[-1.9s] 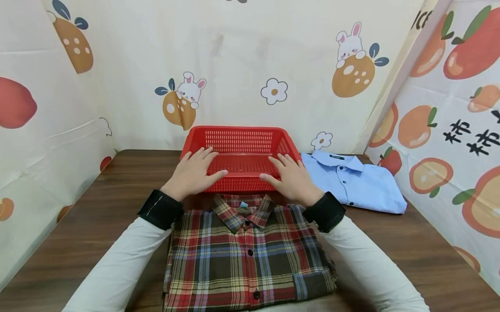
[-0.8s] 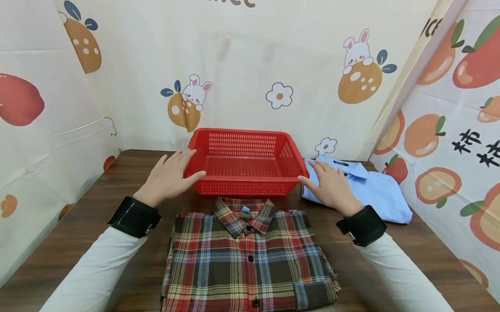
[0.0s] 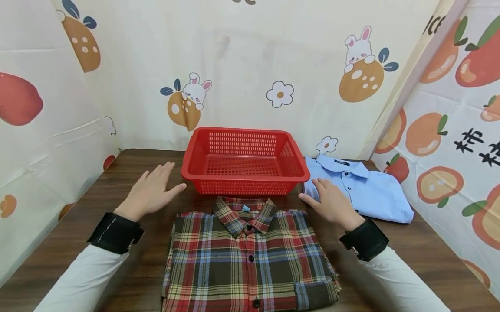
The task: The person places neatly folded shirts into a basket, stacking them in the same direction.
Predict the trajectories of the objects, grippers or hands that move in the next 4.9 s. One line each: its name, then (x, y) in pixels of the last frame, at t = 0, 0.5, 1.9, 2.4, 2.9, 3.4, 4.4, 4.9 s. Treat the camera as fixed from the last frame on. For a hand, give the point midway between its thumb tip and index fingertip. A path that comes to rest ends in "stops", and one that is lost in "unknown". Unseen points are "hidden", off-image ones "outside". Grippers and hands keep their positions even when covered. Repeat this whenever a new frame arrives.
left hand: (177, 175) (185, 187) (208, 210) (203, 211) (187, 214) (178, 231) (175, 245) (175, 247)
right hand: (308, 189) (297, 203) (289, 219) (292, 215) (295, 211) (301, 212) (314, 236) (316, 234)

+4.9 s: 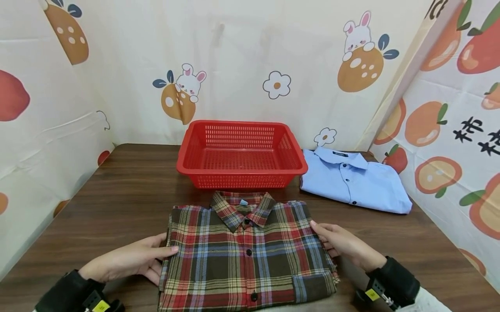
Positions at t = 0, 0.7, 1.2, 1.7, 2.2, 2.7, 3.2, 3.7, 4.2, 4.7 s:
folded plaid shirt: (248, 253) (248, 253) (248, 251) (251, 250) (254, 216) (249, 187) (248, 158) (244, 142) stops
left hand: (172, 243) (171, 243) (168, 232) (156, 231) (165, 200) (171, 169) (178, 142) (180, 123) (183, 118) (188, 120)
right hand: (314, 227) (306, 230) (315, 221) (329, 215) (326, 187) (317, 162) (308, 135) (300, 123) (296, 120) (293, 123)

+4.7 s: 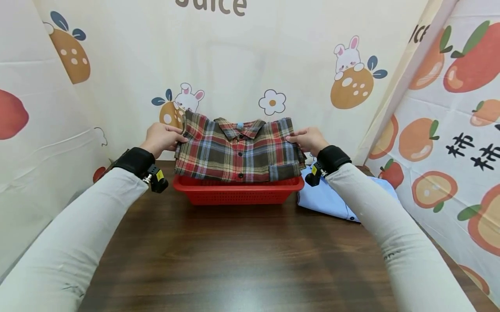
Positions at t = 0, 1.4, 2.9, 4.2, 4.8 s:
folded plaid shirt: (239, 153) (233, 170) stops
folded light blue shirt: (334, 196) (334, 196) (346, 193) (347, 239) (333, 256)
left hand: (184, 134) (180, 152) (203, 190) stops
right hand: (289, 137) (299, 150) (336, 198) (336, 248) (322, 270)

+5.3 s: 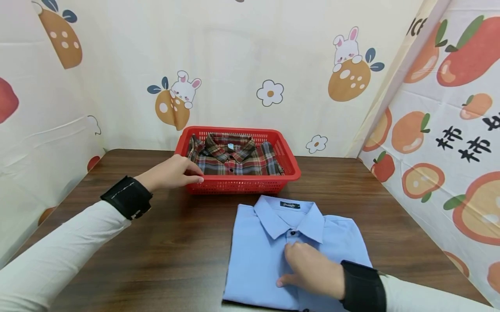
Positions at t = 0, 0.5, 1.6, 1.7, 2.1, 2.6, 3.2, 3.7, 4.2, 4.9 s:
folded light blue shirt: (293, 257) (258, 256) (240, 253) stops
left hand: (201, 180) (201, 180) (197, 186) (195, 195) (199, 205) (203, 213) (196, 216) (189, 213) (185, 219) (188, 232)
right hand: (284, 277) (247, 279) (241, 241) (253, 224) (270, 205) (269, 213) (285, 215) (291, 213) (291, 223) (294, 232)

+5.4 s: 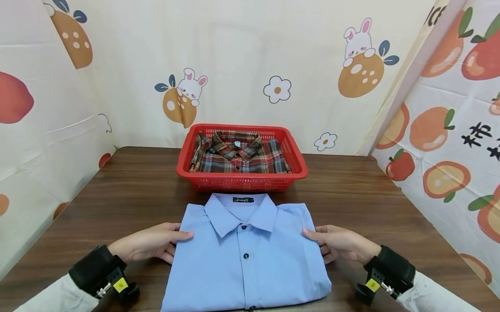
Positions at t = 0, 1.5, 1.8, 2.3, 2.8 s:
folded light blue shirt: (246, 255) (248, 249) (251, 245) (239, 174) (237, 141)
left hand: (192, 234) (187, 231) (182, 219) (175, 150) (189, 125)
right hand: (303, 236) (317, 234) (331, 227) (315, 162) (294, 131)

